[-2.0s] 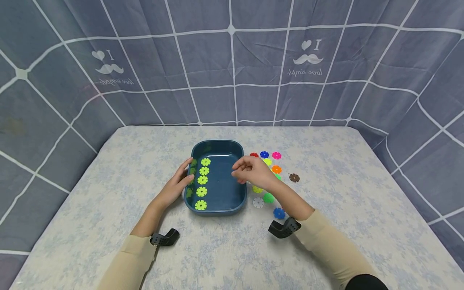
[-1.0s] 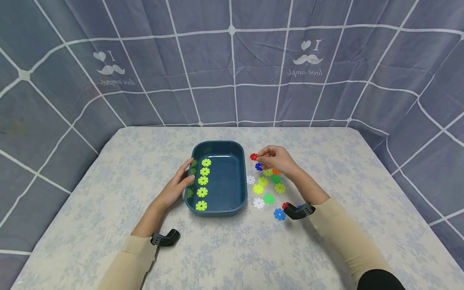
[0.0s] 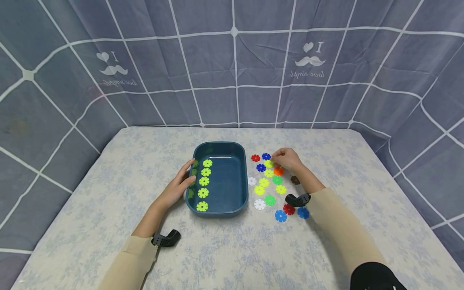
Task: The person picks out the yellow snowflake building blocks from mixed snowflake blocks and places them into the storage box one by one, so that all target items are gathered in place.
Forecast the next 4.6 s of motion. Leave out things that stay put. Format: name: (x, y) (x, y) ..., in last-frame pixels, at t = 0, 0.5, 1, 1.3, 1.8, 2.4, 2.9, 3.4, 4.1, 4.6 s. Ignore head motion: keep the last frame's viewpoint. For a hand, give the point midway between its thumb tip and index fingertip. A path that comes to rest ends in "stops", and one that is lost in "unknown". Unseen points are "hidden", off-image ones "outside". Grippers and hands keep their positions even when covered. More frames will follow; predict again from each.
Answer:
yellow snowflake block: (268, 164) (268, 164) (268, 163) (269, 162) (269, 159) (260, 152) (250, 149) (241, 148) (228, 149) (220, 151)
right hand: (270, 159) (268, 163) (268, 164) (270, 162) (269, 157) (259, 151) (249, 147) (240, 146) (226, 146) (218, 150)

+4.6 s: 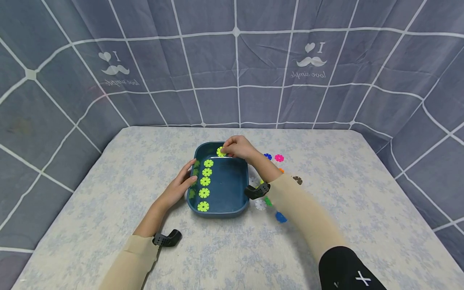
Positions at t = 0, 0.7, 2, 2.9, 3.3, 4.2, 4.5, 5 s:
yellow snowflake block: (221, 151) (214, 154) (220, 162) stops
right hand: (220, 150) (211, 153) (218, 160) (222, 161) (223, 160) (226, 151) (235, 150) (248, 151)

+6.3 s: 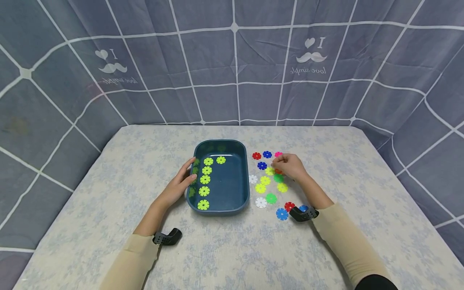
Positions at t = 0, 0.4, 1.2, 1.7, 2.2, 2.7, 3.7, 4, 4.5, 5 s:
yellow snowflake block: (270, 171) (269, 171) (271, 170) (272, 168) (272, 165) (266, 161) (252, 157) (246, 156) (238, 155) (230, 155)
right hand: (271, 164) (269, 171) (271, 170) (272, 167) (271, 164) (267, 160) (251, 154) (246, 154) (237, 153) (228, 154)

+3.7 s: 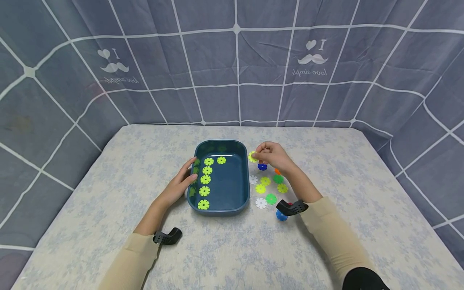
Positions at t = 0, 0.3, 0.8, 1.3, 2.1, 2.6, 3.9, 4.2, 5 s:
yellow snowflake block: (253, 157) (247, 156) (239, 155) (231, 156) (220, 155) (216, 157) (220, 169) stops
right hand: (252, 155) (246, 155) (238, 154) (229, 154) (219, 154) (213, 157) (218, 168) (218, 170) (218, 165)

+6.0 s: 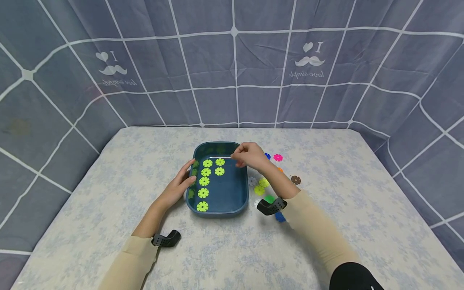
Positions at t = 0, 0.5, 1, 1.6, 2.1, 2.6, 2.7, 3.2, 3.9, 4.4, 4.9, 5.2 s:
yellow snowflake block: (282, 189) (282, 189) (282, 189) (282, 189) (282, 189) (282, 189) (282, 189) (281, 188) (282, 185) (281, 184) (278, 185) (272, 183)
right hand: (230, 156) (245, 158) (255, 167) (270, 174) (280, 180) (282, 185) (282, 186) (279, 190) (279, 188) (278, 187) (275, 188) (269, 188)

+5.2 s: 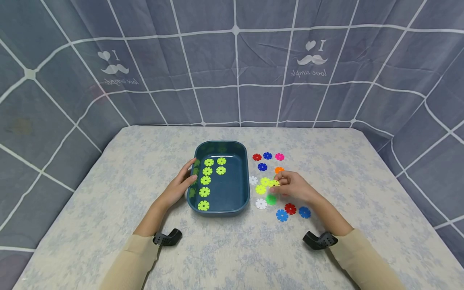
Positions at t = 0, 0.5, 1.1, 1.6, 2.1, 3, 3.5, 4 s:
yellow snowflake block: (273, 183) (261, 179) (249, 175) (236, 175) (225, 172) (217, 169) (217, 172) (218, 178)
right hand: (271, 187) (258, 183) (246, 179) (232, 178) (220, 177) (211, 171) (211, 175) (214, 182)

